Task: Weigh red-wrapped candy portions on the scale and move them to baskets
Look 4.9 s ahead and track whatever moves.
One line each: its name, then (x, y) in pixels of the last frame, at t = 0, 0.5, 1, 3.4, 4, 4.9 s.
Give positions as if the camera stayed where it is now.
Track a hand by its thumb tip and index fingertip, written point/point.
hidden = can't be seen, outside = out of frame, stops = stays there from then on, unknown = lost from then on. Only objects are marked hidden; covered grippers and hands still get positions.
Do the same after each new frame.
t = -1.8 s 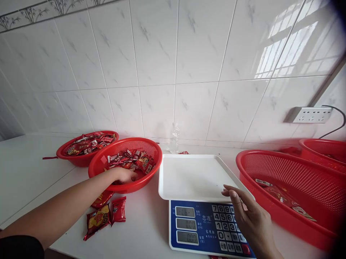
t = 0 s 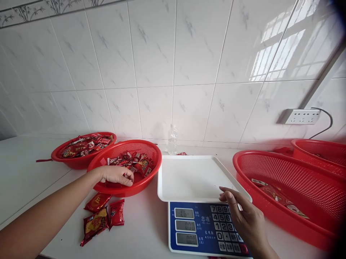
red patterned candy packet: hidden hidden hidden hidden (177, 176) (180, 169)
plain red candy packet: hidden hidden hidden hidden (173, 160) (190, 177)
left hand: (133, 187)/(130, 185) (157, 155)/(154, 158) (195, 170)/(190, 162) (124, 184)/(129, 183) (174, 165)/(180, 163) (193, 179)/(197, 168)
right hand: (225, 193)/(220, 191) (226, 192)/(219, 190) (226, 193)/(218, 190) (224, 194)/(216, 192) (225, 194)/(217, 192) (223, 202)/(216, 192)

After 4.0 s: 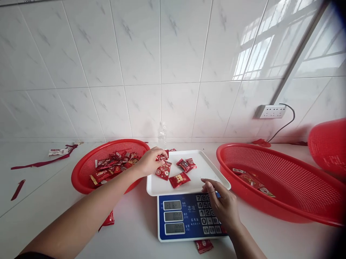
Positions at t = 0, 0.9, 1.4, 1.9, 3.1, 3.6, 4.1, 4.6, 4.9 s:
red patterned candy packet: (163, 170) (165, 164) stops
red and white candy packet: (191, 164) (191, 164) (191, 164) (191, 164) hidden hidden hidden (194, 170) (211, 162)
plain red candy packet: (162, 157) (177, 171) (188, 194) (197, 175) hidden (199, 177) (196, 180) stops
left hand: (162, 161)/(167, 159) (179, 173)/(183, 162) (175, 195)/(180, 188) (153, 188)/(156, 182) (156, 190)/(159, 185) stops
right hand: (207, 183)/(201, 182) (205, 191)/(199, 182) (199, 194)/(197, 197) (195, 172)/(192, 171) (185, 167)/(184, 160) (201, 179)/(195, 174) (196, 169)/(190, 165) (195, 169)/(190, 169) (213, 163)/(207, 163)

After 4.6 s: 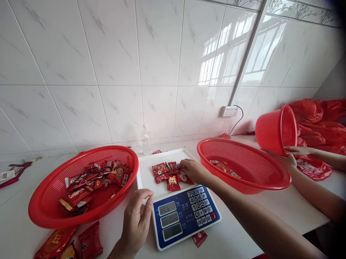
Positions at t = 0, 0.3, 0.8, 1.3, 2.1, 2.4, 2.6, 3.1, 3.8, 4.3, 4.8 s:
red and white candy packet: (182, 169) (196, 159) hidden hidden hidden hidden hidden hidden hidden hidden hidden
plain red candy packet: (185, 178) (185, 178) (185, 178) (185, 179) (215, 156) hidden hidden hidden hidden hidden hidden
right hand: (183, 168)/(178, 169) (198, 160)/(192, 161) (220, 159)/(214, 157) (183, 181)/(178, 176) (218, 156)/(212, 153) (193, 166)/(189, 160) (176, 174)/(167, 168) (192, 161)/(187, 159) (199, 160)/(198, 156) (206, 171)/(207, 169) (164, 182)/(161, 166)

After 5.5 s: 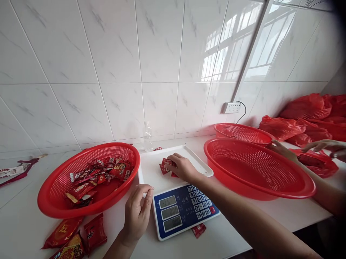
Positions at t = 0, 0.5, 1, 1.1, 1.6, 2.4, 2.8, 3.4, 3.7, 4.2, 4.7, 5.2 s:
red patterned candy packet: (166, 165) (224, 152) hidden hidden hidden hidden hidden hidden hidden hidden hidden hidden
flat red snack packet: (199, 230) (199, 230) (196, 229) (196, 229) (191, 230) hidden hidden hidden hidden hidden hidden hidden
red packet with pale pink picture: hidden hidden hidden hidden hidden hidden hidden (97, 185) (97, 188) (110, 174) (162, 165) (179, 174)
left hand: (150, 192)/(155, 191) (152, 193)/(156, 191) (152, 193)/(156, 192) (153, 193)/(156, 192) (153, 192)/(156, 191) (151, 189)/(155, 188) (106, 182)/(103, 174) (103, 185)/(98, 173) (102, 196)/(100, 187) (115, 174)/(110, 172) (160, 158)/(158, 156) (175, 174)/(172, 165)
right hand: (166, 165)/(167, 164) (220, 148)/(224, 145) (205, 245)/(193, 233) (204, 251)/(192, 236) outside/(188, 240) (203, 183)/(200, 175) (205, 172)/(202, 171) (205, 172)/(202, 173) (203, 173)/(201, 173) (203, 173)/(200, 173) (201, 172)/(197, 172) (200, 173)/(196, 174)

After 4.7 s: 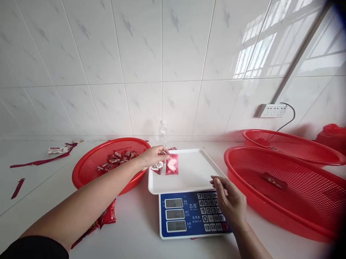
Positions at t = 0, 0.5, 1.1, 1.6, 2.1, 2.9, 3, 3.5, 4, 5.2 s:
red packet with pale pink picture: (172, 164) (190, 177) (190, 177) (190, 177) (190, 177) (190, 177) (191, 175) (193, 177) stops
dark red packet with white label: (158, 167) (162, 169) (167, 171) (167, 171) (167, 171) (167, 171) (167, 171) (167, 171) (167, 171) hidden
red and gold candy packet: hidden hidden hidden hidden (125, 159) (175, 176) (179, 177) stops
dark red packet with white lettering: hidden hidden hidden hidden hidden hidden hidden hidden (119, 148) (168, 170)
left hand: (171, 157)/(169, 155) (185, 176)/(183, 167) (133, 179)/(136, 171) (127, 176)/(131, 174) (129, 153)/(129, 152) (184, 184)/(181, 165) (191, 184)/(186, 165) (128, 173)/(131, 158) (125, 151)/(124, 148) (168, 170)/(170, 160)
right hand: (215, 180)/(211, 179) (213, 181)/(209, 180) (212, 181)/(209, 181) (213, 181)/(209, 181) (213, 181)/(209, 180) (196, 188)/(194, 179) (194, 190)/(191, 180) (197, 189)/(193, 179) (197, 187)/(193, 180) (198, 187)/(194, 180)

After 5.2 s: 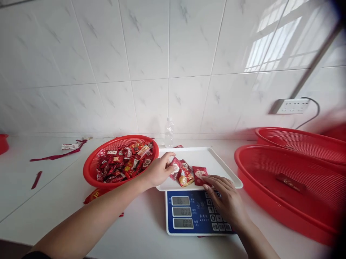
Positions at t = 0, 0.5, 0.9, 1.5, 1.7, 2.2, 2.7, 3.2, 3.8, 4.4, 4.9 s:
red packet with pale pink picture: (201, 176) (200, 173) (200, 174) (208, 172) stops
red and gold candy packet: (186, 176) (186, 176) (186, 176) (186, 176) (186, 176) (186, 176) (186, 176) (186, 176) (186, 176) (186, 176) (183, 164)
dark red packet with white lettering: (175, 168) (170, 177) (169, 177) (182, 174) (185, 178) stops
left hand: (175, 167)/(177, 157) (175, 177)/(176, 159) (160, 182)/(163, 171) (156, 181)/(157, 167) (156, 181)/(158, 168) (157, 180)/(160, 169) (156, 178)/(158, 167) (156, 178)/(158, 168) (156, 179)/(158, 169) (158, 179)/(162, 174) (158, 179)/(163, 175)
right hand: (206, 185)/(201, 179) (204, 184)/(199, 178) (194, 178)/(195, 167) (175, 188)/(175, 180) (193, 182)/(191, 169) (287, 220)/(272, 206) (286, 221)/(271, 206) (293, 229)/(275, 211) (316, 226)/(298, 211) (213, 187)/(207, 176) (189, 171)/(184, 157)

